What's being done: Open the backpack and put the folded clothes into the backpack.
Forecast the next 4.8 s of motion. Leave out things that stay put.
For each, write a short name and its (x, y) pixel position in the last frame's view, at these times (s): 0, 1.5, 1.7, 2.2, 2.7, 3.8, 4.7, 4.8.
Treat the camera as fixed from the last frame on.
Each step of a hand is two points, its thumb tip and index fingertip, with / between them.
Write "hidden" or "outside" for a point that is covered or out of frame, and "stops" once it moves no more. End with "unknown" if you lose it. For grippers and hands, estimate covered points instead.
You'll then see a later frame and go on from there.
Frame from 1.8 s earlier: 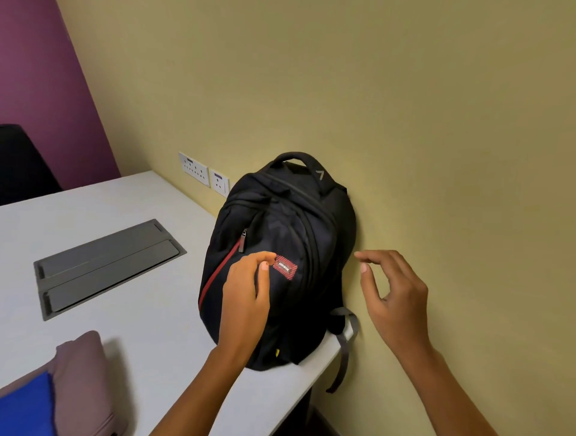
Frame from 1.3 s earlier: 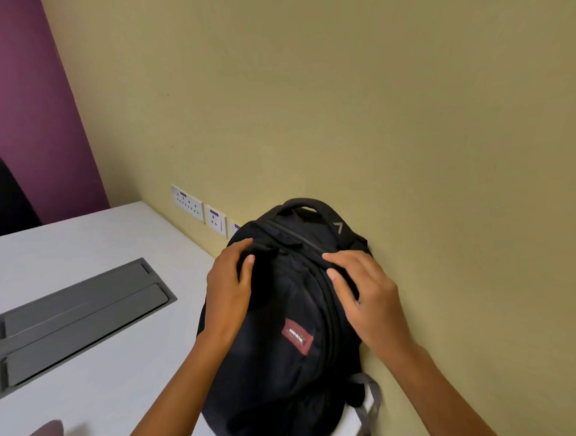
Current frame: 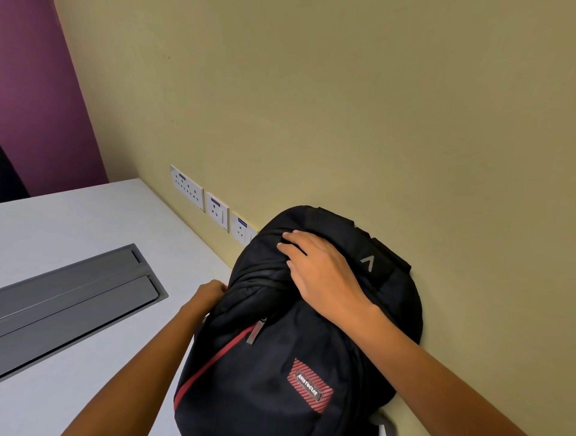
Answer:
black backpack with blue lining: (297, 328) (303, 317) (302, 316) (297, 332) (299, 348) (292, 348) (285, 335) (283, 335)
left hand: (224, 292)/(221, 294) (276, 240)/(274, 237) (255, 230)/(259, 234) (303, 241)/(305, 237) (361, 279)/(362, 286) (372, 378)/(371, 368) (204, 426)/(210, 433) outside
right hand: (295, 264)/(285, 245) (286, 235)/(291, 235) (300, 238)/(307, 243) (389, 298)/(392, 309) (411, 313)/(413, 324) (418, 394)/(418, 409) (350, 416)/(356, 434) (351, 418)/(359, 433)

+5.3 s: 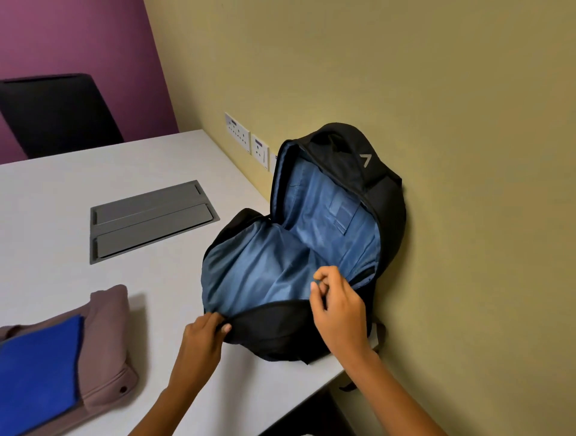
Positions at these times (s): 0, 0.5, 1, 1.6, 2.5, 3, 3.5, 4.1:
black backpack with blue lining: (304, 252) (303, 255) (306, 252) (298, 255) (278, 279) stops
folded mauve and blue clothes: (59, 364) (59, 364) (59, 364) (59, 364) (59, 364) outside outside outside
left hand: (226, 322)/(224, 330) (255, 267)/(245, 246) (232, 275)/(220, 260) (259, 286)/(258, 268) (50, 392)/(47, 376) (12, 401)/(20, 383) stops
right hand: (317, 283)/(319, 276) (280, 350)/(265, 317) (281, 353)/(266, 316) (282, 338)/(273, 317) (120, 374)/(95, 364) (60, 367)/(113, 313) (59, 371)/(120, 320) (60, 362)/(90, 314)

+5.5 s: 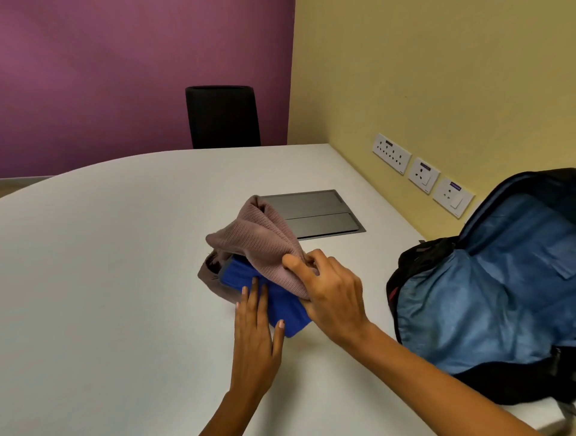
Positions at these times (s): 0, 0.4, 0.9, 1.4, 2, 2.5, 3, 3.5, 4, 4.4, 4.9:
black backpack with blue lining: (493, 297) (493, 297) (493, 297) (511, 309) (516, 309) (517, 311) (509, 307) (509, 307) (501, 303) (507, 307) (518, 300)
folded mauve and blue clothes: (261, 265) (355, 204) (523, 194) (560, 205) (575, 240) (566, 251) (554, 253) (549, 257) (549, 259) stops
left hand: (281, 315)/(261, 282) (334, 310)/(328, 275) (453, 313)/(472, 282) (485, 316)/(483, 308) (467, 273)/(461, 283) (466, 284)/(453, 290) (514, 286)/(513, 256) (495, 295)/(490, 266) (451, 290)/(456, 278) (450, 290)/(440, 278) (460, 254)/(447, 227)
right hand: (291, 276)/(291, 249) (425, 206)/(416, 174) outside outside outside outside outside/(575, 222) (573, 258)/(551, 224) (515, 261)/(502, 225) (497, 266)/(483, 228) (481, 262)/(472, 251)

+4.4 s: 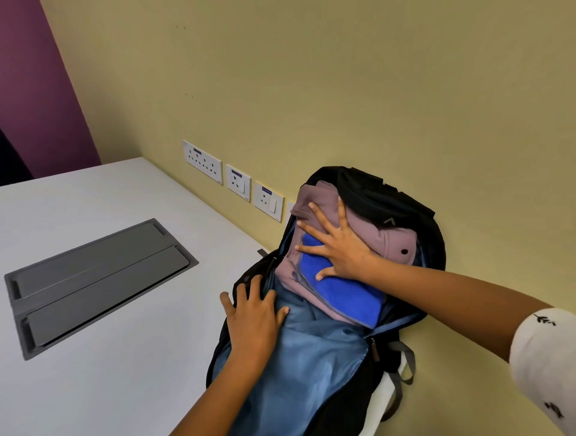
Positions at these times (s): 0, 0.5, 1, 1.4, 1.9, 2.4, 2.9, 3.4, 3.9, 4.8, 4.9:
black backpack with blue lining: (328, 324) (329, 326) (323, 322) (322, 320) (326, 307) (326, 297) (329, 277) (329, 278) (332, 287) (333, 323) (335, 322)
folded mauve and blue clothes: (345, 259) (346, 259) (339, 260) (340, 261) (340, 258) (342, 258) (342, 258) (342, 260) (340, 260) (416, 260) (416, 260)
left hand: (280, 323)/(266, 314) (273, 285)/(254, 256) (245, 271)/(251, 256) (256, 276)/(252, 259) (299, 203)/(302, 194) (301, 185)/(311, 172) (307, 169)/(306, 166) (312, 179)/(323, 172) (332, 181)/(338, 173) (314, 345)/(316, 345) (319, 362)/(318, 361)
right hand: (312, 278)/(292, 240) (298, 280)/(290, 266) (306, 298)/(288, 271) (302, 298)/(288, 267) (320, 258)/(308, 225) (324, 238)/(305, 205) (320, 228)/(315, 200) (331, 240)/(326, 204) (363, 238)/(359, 218) (335, 422)/(335, 401) (332, 432)/(334, 417)

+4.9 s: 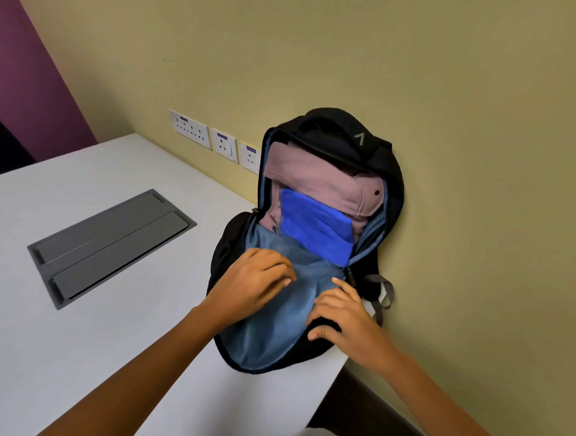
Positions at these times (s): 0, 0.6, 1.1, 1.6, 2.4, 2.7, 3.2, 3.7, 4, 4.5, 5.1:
black backpack with blue lining: (306, 247) (313, 240) (310, 235) (307, 234) (309, 231) (309, 231) (307, 230) (308, 230) (310, 226) (310, 227) (309, 222)
left hand: (290, 276)/(291, 278) (337, 212)/(333, 207) (357, 161)/(360, 161) (350, 158)/(352, 157) (346, 154)/(351, 146) (385, 233)/(393, 232) (368, 237)/(371, 241) (383, 206)/(383, 209) (370, 149)/(367, 147) (382, 153)/(374, 150) (321, 123)/(313, 125)
right hand: (305, 330)/(309, 321) (375, 239)/(375, 243) (354, 269)/(359, 265) (348, 274)/(350, 278) (379, 237)/(374, 244) (392, 240)/(388, 248) (372, 256)/(382, 243) (370, 254)/(374, 251) (370, 254)/(375, 253) (372, 183)/(379, 172) (360, 171)/(366, 160)

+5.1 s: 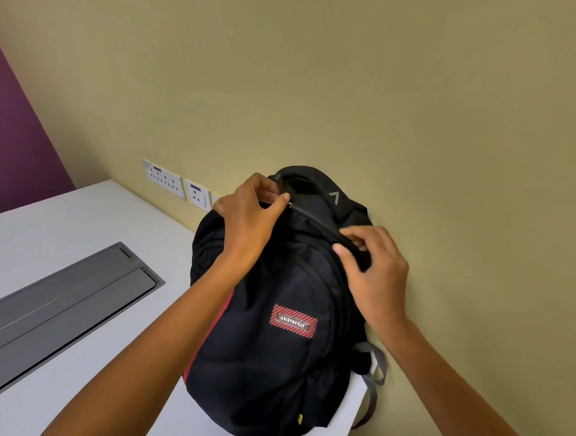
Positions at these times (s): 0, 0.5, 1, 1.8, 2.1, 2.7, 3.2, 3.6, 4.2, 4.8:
black backpack with blue lining: (279, 304) (284, 290) (280, 284) (284, 278) (291, 279) (279, 279) (283, 291) (284, 292) stops
left hand: (289, 190)/(280, 193) (259, 181)/(253, 186) (236, 180)/(229, 186) (218, 214)/(209, 219) (209, 265)/(206, 265) (220, 266)/(214, 238) (270, 249)/(255, 219) (273, 311)/(263, 277) (270, 300)/(268, 273) (189, 343)/(207, 340)
right hand: (335, 241)/(341, 229) (304, 208)/(310, 204) (265, 217)/(266, 205) (238, 187)/(240, 189) (237, 192)/(245, 191) (255, 251)/(241, 234) (293, 282)/(290, 242) (290, 283)/(286, 249) (291, 319)/(290, 285) (244, 356)/(240, 351)

